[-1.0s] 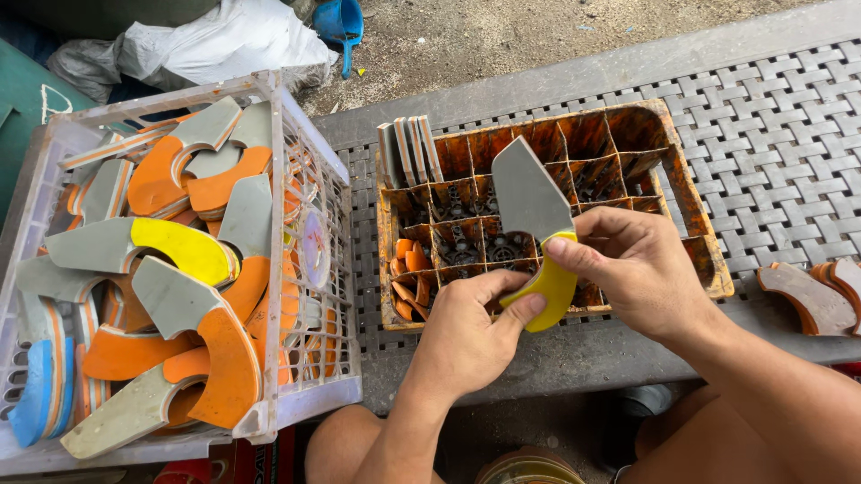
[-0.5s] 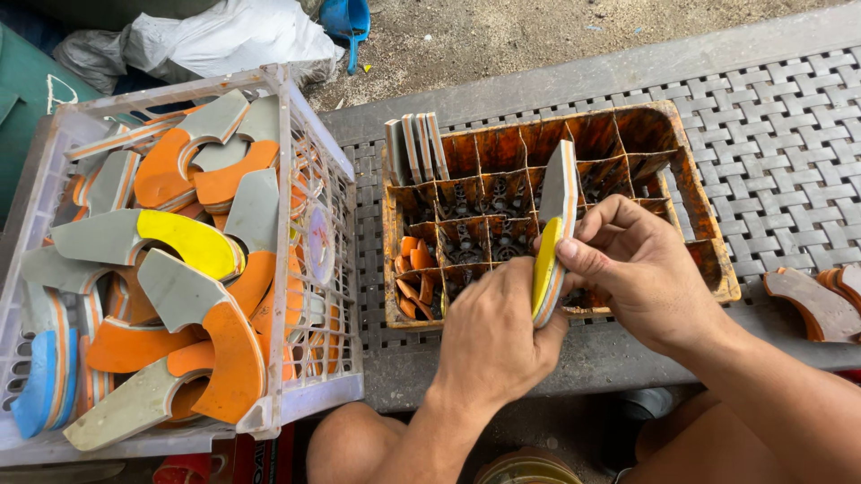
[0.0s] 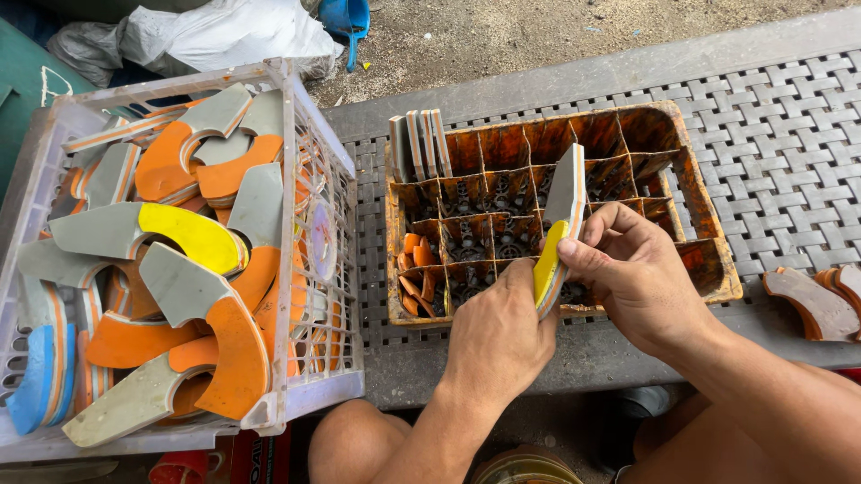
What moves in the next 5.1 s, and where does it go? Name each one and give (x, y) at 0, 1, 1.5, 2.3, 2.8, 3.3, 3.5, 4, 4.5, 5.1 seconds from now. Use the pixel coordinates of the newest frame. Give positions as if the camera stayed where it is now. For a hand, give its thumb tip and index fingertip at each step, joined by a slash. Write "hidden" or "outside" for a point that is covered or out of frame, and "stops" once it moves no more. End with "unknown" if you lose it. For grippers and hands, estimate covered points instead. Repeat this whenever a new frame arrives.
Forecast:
gray foam knife with yellow handle: (562, 229) (568, 288) (351, 193) (311, 184) (310, 176) (510, 200) (528, 202) (533, 205) (541, 207) (545, 197)
curved yellow foam handle piece: hidden hidden hidden hidden (428, 251) (534, 253) (554, 252) (555, 259) (555, 255) (562, 280)
left hand: (548, 303)/(528, 280) (572, 383)/(548, 329) (385, 237)/(384, 195) (362, 243)/(350, 199) (365, 245)/(351, 192) (493, 272)/(518, 240) (514, 274)/(536, 235) (555, 290)/(546, 237) (562, 293)/(553, 237) (509, 270)/(477, 201)
right hand: (569, 244)/(590, 241) (579, 328)/(536, 307) (484, 294)/(475, 275) (429, 311)/(417, 302) (444, 215)/(444, 205) (565, 230)/(555, 211) (577, 245)/(575, 221) (567, 264)/(558, 216) (563, 269)/(548, 221) (583, 233)/(604, 216)

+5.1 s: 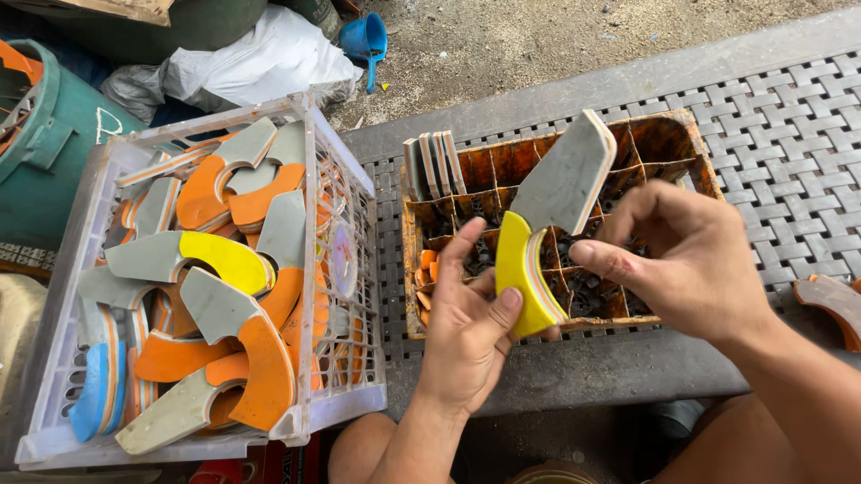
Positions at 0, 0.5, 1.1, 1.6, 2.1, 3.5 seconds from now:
gray foam knife with yellow handle: (545, 219) (565, 244) (554, 247) (547, 238) (536, 231) (566, 251)
curved yellow foam handle piece: (565, 300) (572, 317) (562, 311) (555, 282) (537, 282) (574, 325)
left hand: (511, 291)/(480, 224) (551, 303)/(543, 304) (545, 303)/(541, 299) (578, 337)/(533, 293) (532, 301)/(516, 282) (536, 295)/(573, 294)
right hand: (586, 252)/(608, 233) (551, 268)/(537, 247) (540, 271)/(534, 251) (539, 262)/(542, 235) (554, 249)/(540, 237) (542, 272)/(521, 248)

